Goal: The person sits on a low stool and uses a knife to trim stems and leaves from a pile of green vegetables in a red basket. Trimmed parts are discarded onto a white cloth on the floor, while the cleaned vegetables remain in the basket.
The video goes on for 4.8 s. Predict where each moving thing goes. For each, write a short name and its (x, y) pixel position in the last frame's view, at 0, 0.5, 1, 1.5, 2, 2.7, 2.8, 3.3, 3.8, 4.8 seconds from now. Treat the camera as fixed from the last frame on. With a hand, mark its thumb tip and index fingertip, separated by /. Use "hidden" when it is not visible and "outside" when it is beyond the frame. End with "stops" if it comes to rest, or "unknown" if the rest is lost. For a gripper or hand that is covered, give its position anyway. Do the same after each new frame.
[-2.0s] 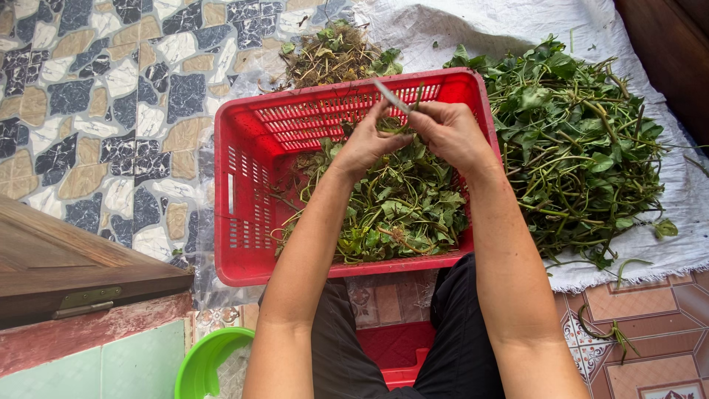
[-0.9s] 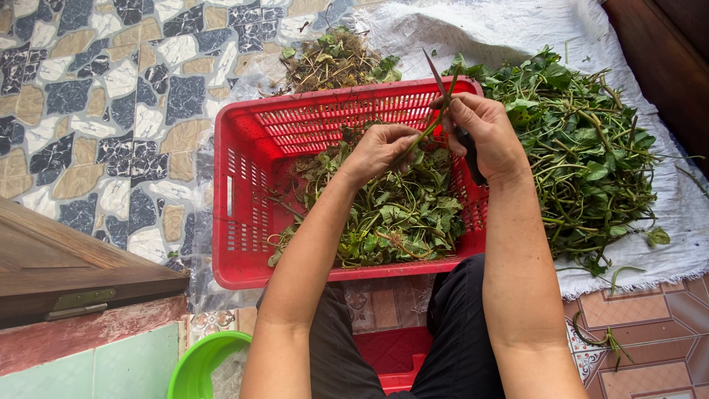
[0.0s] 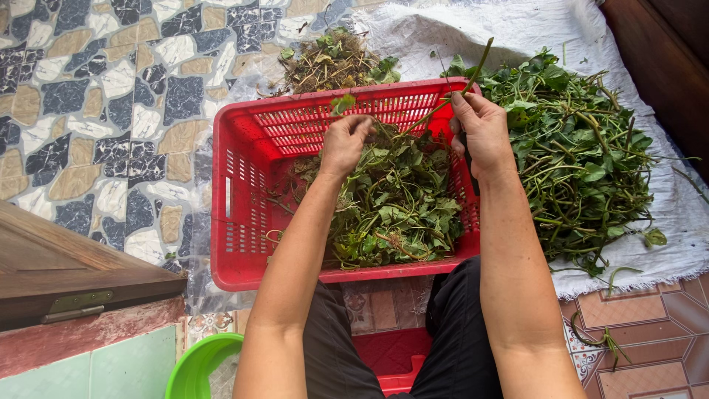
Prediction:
knife with black handle: (465, 146) (445, 127) (425, 107) (448, 132) (463, 119) (485, 100) (483, 99) (470, 109) (535, 94) (391, 129)
thin green vine stem: (427, 115) (409, 112) (407, 104) (418, 116) (401, 106) (442, 123) (433, 120) (440, 125) (459, 120) (411, 121)
left hand: (375, 122)/(376, 120) (388, 123)/(393, 124) (397, 117)/(402, 118) (399, 125)/(408, 126) (392, 115)/(389, 110) (413, 147)/(416, 136) (400, 140)/(399, 137) (368, 53)/(368, 50) (413, 150)/(413, 142) (382, 124)/(394, 128)
right hand: (457, 95)/(447, 101) (443, 104)/(460, 75) (426, 113)/(423, 117) (451, 115)/(431, 121) (470, 90)/(487, 75) (460, 91)/(463, 96) (463, 91)/(464, 97) (449, 103)/(450, 110) (515, 79)/(512, 87) (398, 136)/(403, 121)

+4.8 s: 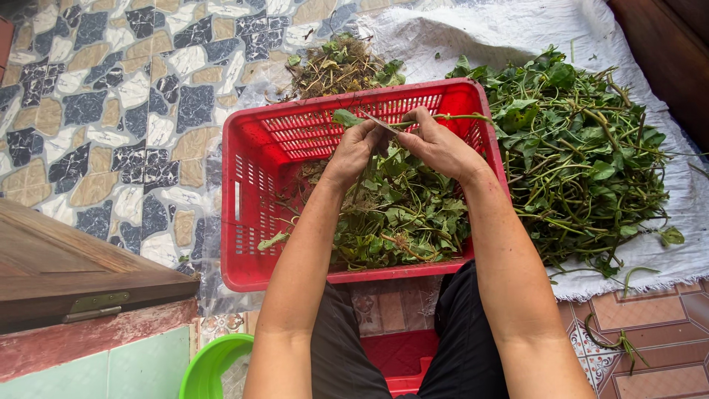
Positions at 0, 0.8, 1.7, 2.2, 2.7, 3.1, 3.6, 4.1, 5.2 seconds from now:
knife with black handle: (392, 130) hidden (474, 105) (425, 117) (475, 106) (487, 99) (499, 96) (587, 118) (402, 130)
thin green vine stem: (412, 121) (384, 116) hidden hidden hidden hidden hidden hidden hidden
leafy green vine sprig: hidden hidden (416, 143) (405, 118) (436, 121) (433, 125) (438, 124) (363, 112) hidden
left hand: (383, 125)/(395, 129) (404, 122)/(406, 120) (377, 113)/(377, 111) (385, 106)/(394, 106) (413, 163)/(409, 128) (380, 157)/(383, 147) (410, 140)/(409, 129) (349, 123)/(360, 120) (366, 133)/(383, 133)
right hand: (399, 136)/(404, 122) (488, 88)/(526, 69) (451, 103)/(451, 112) (405, 134)/(407, 134) (468, 98)/(458, 111) (475, 86)/(465, 101) (495, 86)/(480, 106) (621, 91)/(598, 97) (404, 141)/(406, 123)

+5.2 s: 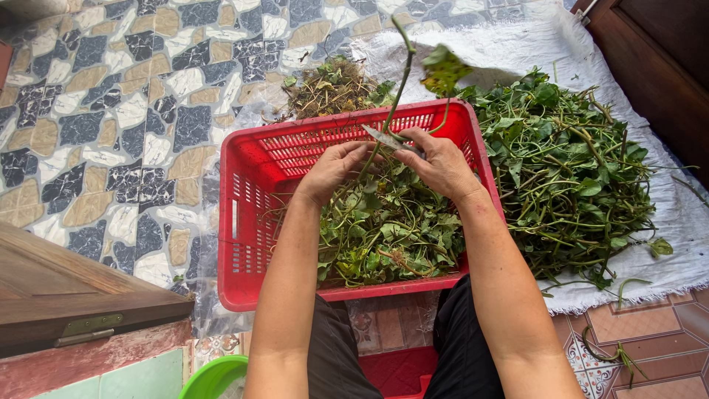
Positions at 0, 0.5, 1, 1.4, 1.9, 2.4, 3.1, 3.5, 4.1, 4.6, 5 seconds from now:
knife with black handle: (397, 144) (387, 144) (410, 141) (442, 142) (443, 139) (431, 121) (467, 81) (381, 153) (397, 145) (435, 105) (402, 138)
thick vine stem with spotted leaf: (392, 111) (381, 113) (322, 118) (302, 119) (309, 127) (344, 116) (386, 136) (404, 137) (388, 143) (406, 147) (399, 157)
left hand: (362, 147)/(378, 148) (376, 140)/(382, 138) (318, 123)/(322, 125) (300, 122)/(306, 124) (311, 132)/(317, 133) (347, 133)/(356, 132) (378, 149)/(392, 152) (386, 161)/(395, 158) (368, 144)/(378, 149) (394, 168)/(401, 168) (390, 160)/(397, 160)
right hand: (398, 155)/(401, 138) (386, 154)/(390, 137) (417, 143)/(419, 153) (436, 121)/(437, 140) (447, 115)/(438, 133) (432, 122)/(437, 96) (464, 89)/(491, 82) (388, 160)/(395, 137) (394, 157)/(389, 153) (444, 107)/(458, 111) (408, 144)/(422, 113)

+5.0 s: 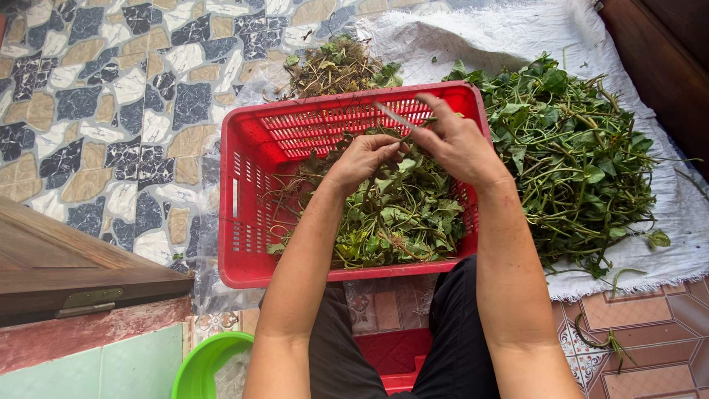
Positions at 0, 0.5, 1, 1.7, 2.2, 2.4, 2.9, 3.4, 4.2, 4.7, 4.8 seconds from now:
knife with black handle: (408, 124) (446, 99) (401, 136) (414, 127) (423, 121) (541, 76) (477, 98) (417, 118) (399, 134) stops
thick vine stem with spotted leaf: (403, 144) (407, 127) (397, 122) (393, 123) (399, 130) (379, 119) (329, 115) (361, 122) (365, 126) (371, 140) (367, 143)
left hand: (394, 147)/(402, 147) (386, 144)/(394, 148) (390, 146)/(393, 139) (389, 135)/(395, 136) (398, 132)/(403, 138) (376, 120)/(382, 125) (319, 115)/(330, 112) (363, 123)/(365, 120) (349, 122)/(356, 123) (368, 123)/(352, 124) (371, 120)/(364, 118)
right hand: (414, 131)/(429, 99) (442, 103)/(457, 103) (401, 145)/(411, 126) (430, 128)/(426, 107) (418, 113)/(431, 100) (525, 67)/(588, 58) (407, 148)/(395, 122) (419, 128)/(413, 104) (402, 141)/(419, 88) (405, 145)/(402, 123) (404, 142)/(401, 120)

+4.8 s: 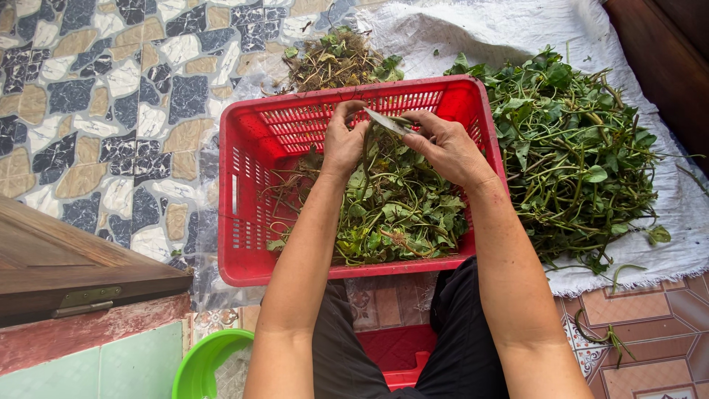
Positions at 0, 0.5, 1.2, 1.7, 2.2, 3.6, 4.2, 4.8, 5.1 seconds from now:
knife with black handle: (401, 130) (410, 122) (415, 137) (421, 129) (436, 121) (446, 96) (412, 130) (467, 100) (473, 101)
thick vine stem with spotted leaf: (368, 137) (386, 124) hidden hidden hidden hidden hidden hidden hidden
tangled vine with roots: hidden hidden hidden hidden hidden (391, 141) (391, 141) (405, 126) (412, 123)
left hand: (372, 114)/(364, 111) (394, 123)/(388, 118) (409, 82)/(416, 68) (380, 101)/(388, 100) (383, 174)/(373, 169) (392, 142)/(395, 136) (395, 136)/(397, 126) (399, 145)/(397, 121) (406, 125)/(409, 114)
right hand: (406, 137)/(403, 114) (402, 127)/(413, 106) (415, 123)/(394, 109) (430, 100)/(406, 112) (434, 95)/(427, 84) (433, 103)/(435, 104) (404, 147)/(397, 130) (444, 109)/(442, 111) (450, 107)/(448, 110)

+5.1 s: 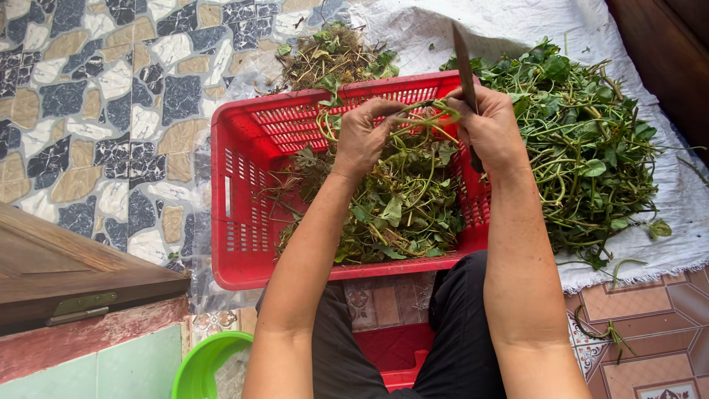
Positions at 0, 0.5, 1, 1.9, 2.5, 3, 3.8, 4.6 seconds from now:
knife with black handle: (469, 94) (454, 104) (444, 104) (438, 107) (440, 105) (441, 112) hidden (485, 103)
tangled vine with roots: (408, 117) (416, 121) (416, 128) (410, 126) (411, 124) (409, 129) (401, 93) (399, 109)
left hand: (402, 119)/(405, 109) (405, 133)/(408, 121) (408, 141)/(411, 134) (411, 139)/(408, 127) (413, 144)/(413, 137) (382, 28)/(371, 29) (393, 87)/(400, 85) (385, 110)/(395, 118)
right hand: (445, 101)/(443, 104) (436, 99)/(434, 116) (424, 111)/(422, 117) (419, 116)/(420, 124) (421, 111)/(421, 122) (421, 121)/(420, 129) (475, 91)/(465, 60) (497, 80)/(466, 78)

